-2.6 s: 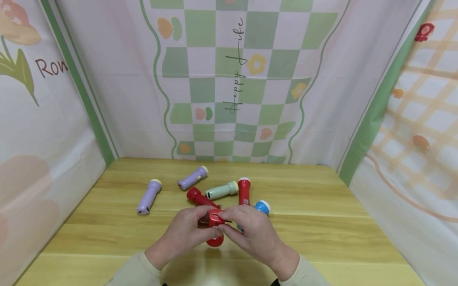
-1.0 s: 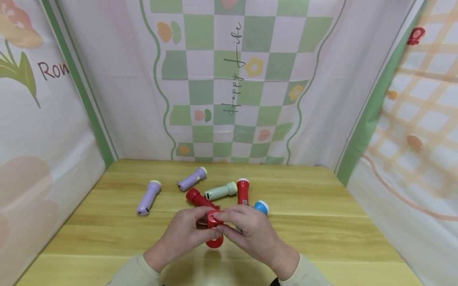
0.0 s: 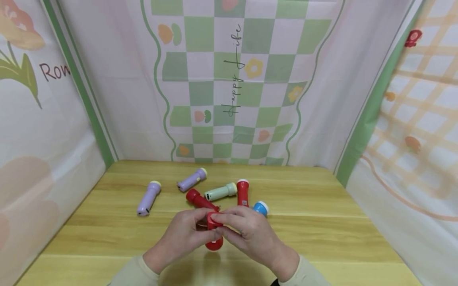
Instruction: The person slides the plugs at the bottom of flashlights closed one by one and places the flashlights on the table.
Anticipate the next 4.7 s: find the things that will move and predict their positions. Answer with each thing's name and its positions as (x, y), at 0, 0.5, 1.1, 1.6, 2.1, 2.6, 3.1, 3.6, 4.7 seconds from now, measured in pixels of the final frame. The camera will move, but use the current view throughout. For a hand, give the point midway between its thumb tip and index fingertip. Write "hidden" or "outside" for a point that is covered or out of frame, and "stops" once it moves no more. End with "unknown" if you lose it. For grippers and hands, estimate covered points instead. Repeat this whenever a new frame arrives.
red flashlight with white rim: (214, 231) (214, 232) (215, 232) (214, 230) (213, 226) (212, 222) (212, 220) (213, 219) (183, 206)
left hand: (232, 226) (233, 226) (234, 226) (234, 225) (231, 222) (228, 220) (227, 218) (227, 216) (198, 204)
right hand: (223, 224) (223, 224) (224, 224) (223, 223) (221, 222) (219, 219) (220, 213) (220, 211) (224, 210)

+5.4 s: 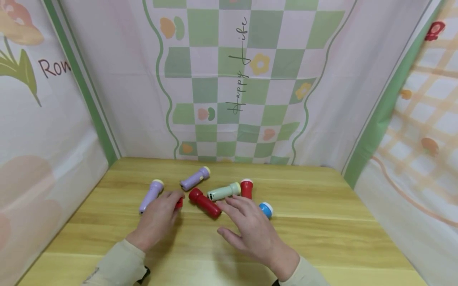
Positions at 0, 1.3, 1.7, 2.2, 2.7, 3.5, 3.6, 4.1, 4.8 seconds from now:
red flashlight with white rim: (176, 207) (171, 203) (169, 202) (166, 200) stops
left hand: (191, 203) (189, 207) (187, 212) (181, 211) (180, 208) (176, 208) stops

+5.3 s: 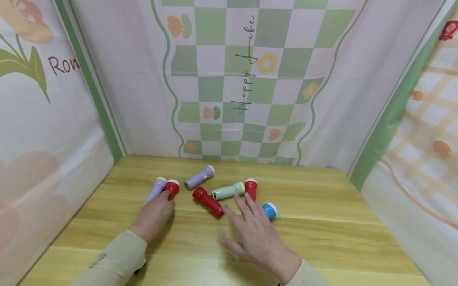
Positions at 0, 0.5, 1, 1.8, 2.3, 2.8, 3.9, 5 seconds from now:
left hand: (177, 207) (180, 205) (189, 193) (201, 184) (206, 182) unknown

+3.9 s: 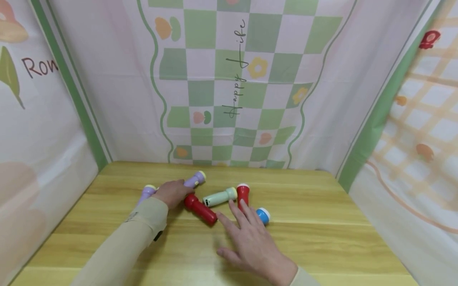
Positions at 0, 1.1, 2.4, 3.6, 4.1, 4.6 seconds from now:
purple flashlight with yellow rim: (191, 184) (190, 183) (185, 176) (200, 185) (208, 196) (214, 205)
left hand: (199, 187) (198, 191) (196, 183) (216, 191) (226, 198) (232, 205)

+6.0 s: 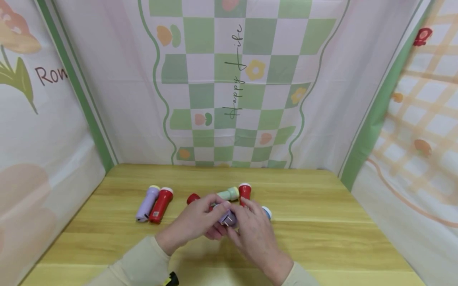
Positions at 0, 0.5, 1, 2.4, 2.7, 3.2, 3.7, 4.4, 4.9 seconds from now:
left hand: (238, 207) (241, 217) (240, 219) (238, 213) stops

